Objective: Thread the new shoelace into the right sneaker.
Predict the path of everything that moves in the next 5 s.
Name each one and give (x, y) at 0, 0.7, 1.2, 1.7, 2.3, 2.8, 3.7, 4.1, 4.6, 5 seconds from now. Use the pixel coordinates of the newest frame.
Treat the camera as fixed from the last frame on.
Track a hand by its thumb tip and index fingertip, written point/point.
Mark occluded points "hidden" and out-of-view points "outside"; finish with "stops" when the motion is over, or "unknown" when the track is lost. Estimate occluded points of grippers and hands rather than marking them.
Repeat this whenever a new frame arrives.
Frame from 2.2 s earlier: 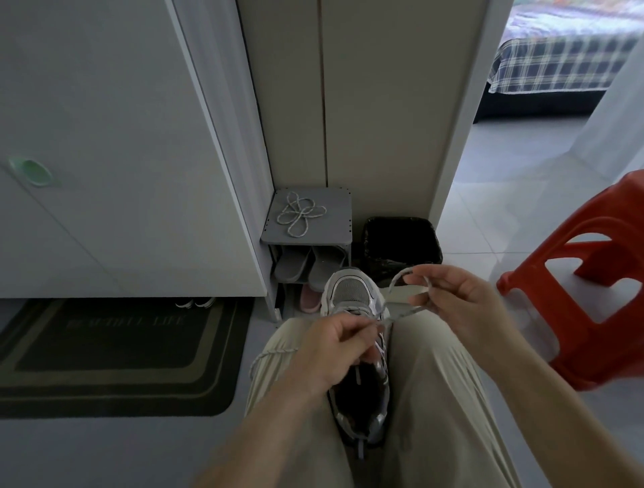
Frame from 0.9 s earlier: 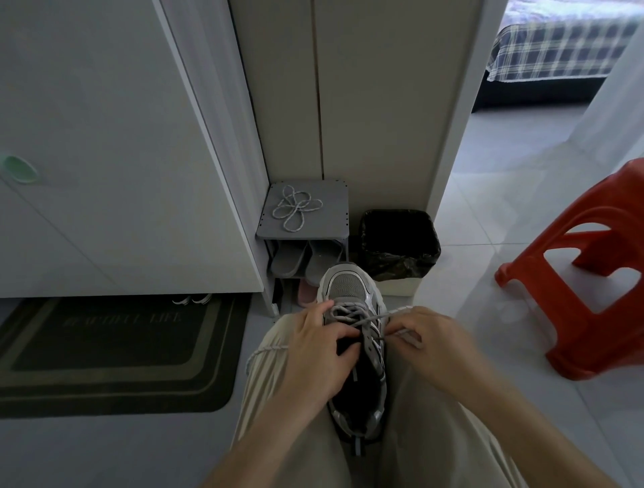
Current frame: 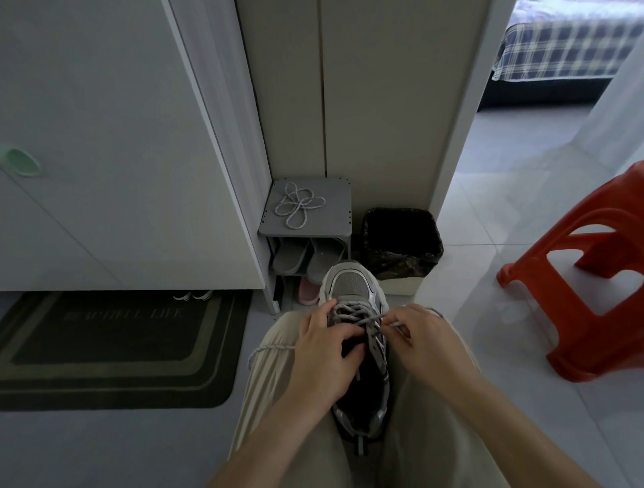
gray speckled shoelace: (364, 319) (356, 320) (345, 326) (364, 319) (345, 327) (357, 323) (335, 319) (343, 311) (331, 313) (323, 306)
left hand: (369, 339)/(370, 322) (344, 333)/(341, 337) (284, 350)/(281, 332) (359, 331)/(359, 333) (285, 352)/(278, 335) (347, 339)/(346, 344) (314, 308)/(314, 320) (266, 287)/(282, 290) (289, 323)/(291, 332) (313, 331)/(310, 330)
right hand: (381, 327)/(379, 324) (363, 344)/(372, 317) (359, 349)/(371, 332) (371, 350)/(399, 288) (367, 349)/(381, 326) (371, 349)/(386, 317) (335, 325)/(334, 309) (324, 239)/(318, 249) (284, 251)/(277, 242) (340, 319)/(344, 325)

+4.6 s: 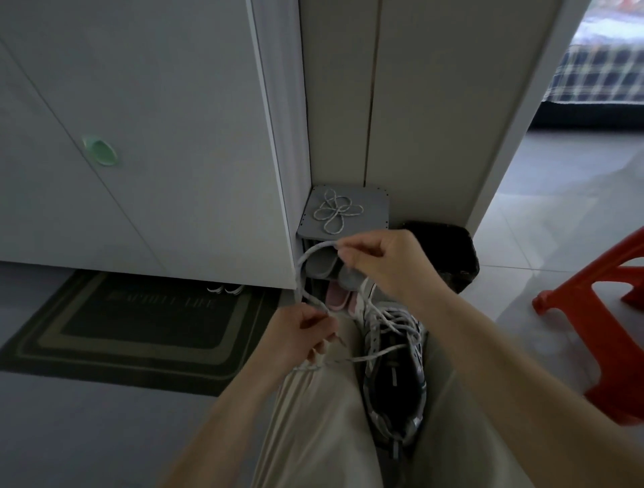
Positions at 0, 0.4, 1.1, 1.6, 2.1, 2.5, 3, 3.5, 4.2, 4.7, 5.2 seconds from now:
gray and white sneaker: (392, 359) (392, 359) (391, 357) (393, 355) (394, 357) (390, 364) (392, 357) (392, 357) (394, 357) (395, 357) (395, 317)
gray speckled shoelace: (377, 315) (367, 309) (372, 310) (382, 323) (388, 330) (374, 318) (389, 329) (391, 334) (393, 335) (405, 329) (402, 319)
left hand: (333, 321)/(334, 330) (353, 331)/(352, 330) (377, 330)/(370, 328) (379, 349)/(365, 336) (376, 346)/(361, 324) (374, 348)/(359, 325) (378, 347)/(355, 307) (372, 345)/(362, 310) (377, 344)/(365, 351) (381, 358)/(368, 344) (472, 353)/(464, 340)
right hand: (339, 250)/(334, 242) (383, 322)/(386, 329) (375, 343)/(371, 338) (401, 341)/(398, 331) (453, 348)/(456, 348) (384, 344)/(385, 348) (454, 346)/(450, 350) (463, 349)/(460, 359) (496, 351)/(494, 367) (552, 337)/(508, 318) (457, 321)/(445, 296)

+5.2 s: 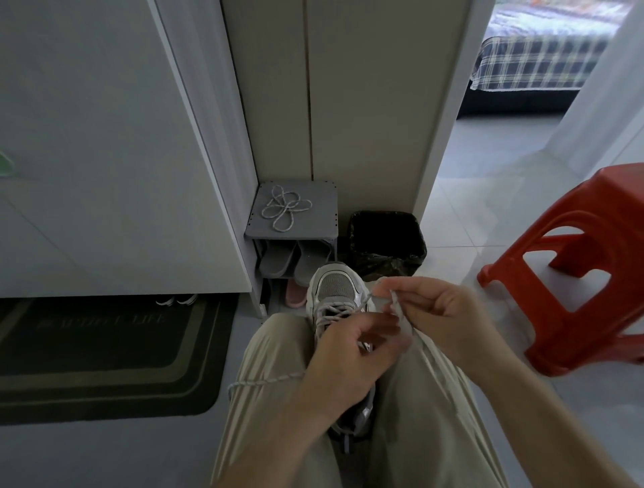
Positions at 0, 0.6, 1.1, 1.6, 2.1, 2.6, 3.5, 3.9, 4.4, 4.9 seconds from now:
gray and white sneaker: (335, 312) (335, 312) (350, 354) (343, 351) (347, 351) (345, 348) (341, 348) stops
gray speckled shoelace: (342, 313) (350, 318) (354, 321) (346, 326) (345, 322) (343, 320) (341, 323) (343, 324) (334, 330) (333, 327)
left hand: (409, 338)/(403, 326) (341, 336)/(351, 336) (359, 336)/(355, 335) (335, 367)/(323, 348) (346, 356)/(345, 347) (347, 350)/(349, 349) (341, 356)/(340, 338) (319, 349)/(318, 351) (278, 373)/(277, 374) (290, 340)/(290, 339)
right hand: (394, 308)/(380, 285) (394, 315)/(391, 293) (378, 331)/(368, 313) (368, 341)/(364, 339) (364, 346)/(363, 339) (346, 373)/(360, 339) (351, 359)/(370, 301) (356, 357)/(367, 307) (354, 361)/(366, 336) (344, 360)/(352, 329)

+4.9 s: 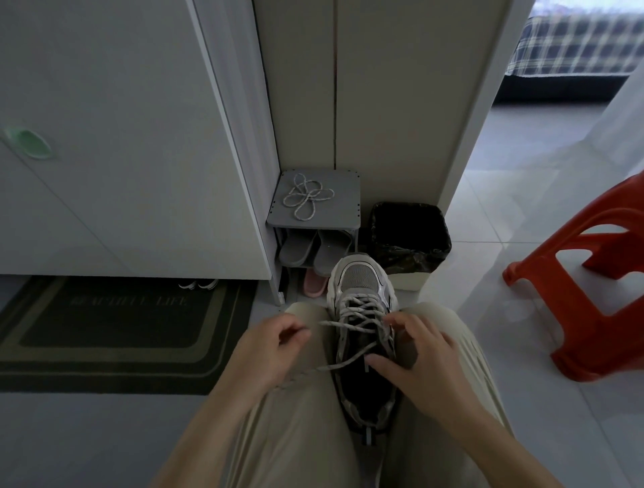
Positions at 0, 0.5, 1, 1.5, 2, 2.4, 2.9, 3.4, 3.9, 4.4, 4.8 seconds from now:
gray speckled shoelace: (357, 320) (349, 312) (349, 311) (342, 311) (347, 310) (346, 311) (347, 310) (347, 310) (349, 310) (353, 312) (358, 318)
left hand: (313, 330)/(313, 329) (301, 312)/(310, 305) (298, 332)/(299, 330) (328, 329)/(326, 328) (329, 328)/(326, 326) (330, 327)/(327, 321) (335, 333)/(328, 325) (339, 328)/(332, 325) (344, 325)/(339, 324) (363, 347)/(341, 334) (361, 346)/(339, 335)
right hand: (368, 354)/(376, 322) (342, 275)/(347, 279) (331, 257)/(332, 266) (357, 302)/(355, 303) (354, 353)/(355, 345) (352, 355)/(351, 343) (351, 354)/(350, 339) (349, 353)/(348, 342) (351, 356)/(347, 344) (360, 352)/(360, 347) (394, 347)/(393, 345)

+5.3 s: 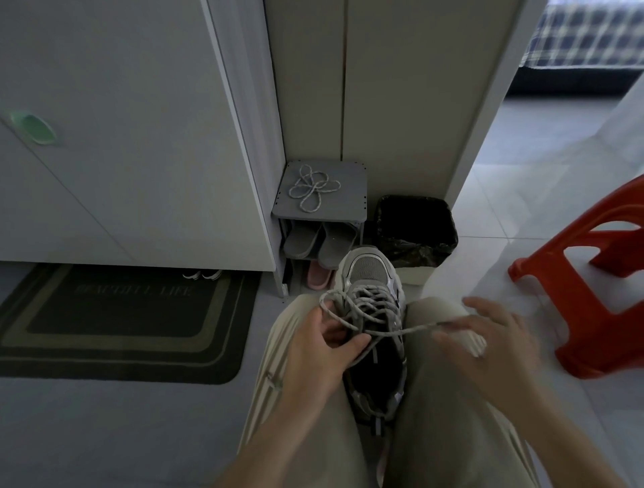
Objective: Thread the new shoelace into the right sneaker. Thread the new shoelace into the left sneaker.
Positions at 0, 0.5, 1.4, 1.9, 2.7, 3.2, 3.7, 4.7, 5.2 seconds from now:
gray and white sneaker: (373, 336) (364, 332) (373, 335) (373, 336) (396, 343) (385, 348) (379, 341) hidden hidden
gray and white sneaker: hidden hidden hidden hidden (343, 320) (337, 353) (336, 366) (367, 351) (371, 323)
gray speckled shoelace: (365, 311) (357, 304) (367, 321) (370, 314) (398, 326) (386, 339) (380, 334) hidden hidden
left hand: (369, 336)/(348, 307) (350, 344)/(339, 308) (346, 340)/(347, 319) (363, 342)/(348, 343) (366, 338)/(360, 346) (332, 345)/(322, 347) (327, 342)/(324, 350) (361, 325)/(354, 346) (366, 253)/(354, 267)
right hand: (436, 332)/(440, 330) (366, 334)/(368, 336) (444, 370)/(443, 377) (372, 346)/(393, 327) (418, 343)/(409, 346) (402, 347)/(395, 347) (383, 339)/(399, 331) (403, 326)/(431, 336) (402, 255)/(409, 242)

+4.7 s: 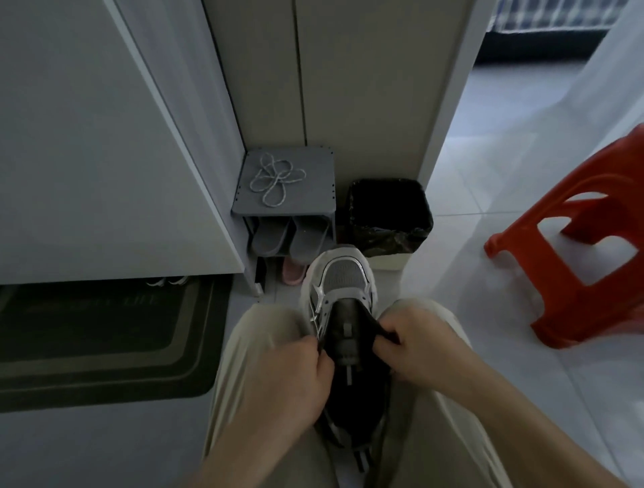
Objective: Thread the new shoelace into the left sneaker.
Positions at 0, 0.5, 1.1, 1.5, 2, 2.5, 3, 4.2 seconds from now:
gray and white sneaker: (346, 347) (348, 317) stops
gray speckled shoelace: (277, 179) (277, 179) (277, 179) (295, 156) (344, 132) (386, 150) (354, 186) (397, 162)
left hand: (328, 339)/(320, 365) (328, 257)/(318, 271) (265, 198)/(259, 199) (295, 151)/(295, 151) (245, 117)/(251, 123) (112, 145)/(122, 165) (364, 139)/(356, 142) (367, 209)/(364, 218)
right hand: (374, 336)/(405, 346) (369, 255)/(377, 237) (316, 197)/(324, 190) (319, 174)/(324, 158) (372, 134)/(371, 144) (478, 157)/(482, 165) (365, 136)/(367, 139) (400, 118)/(400, 125)

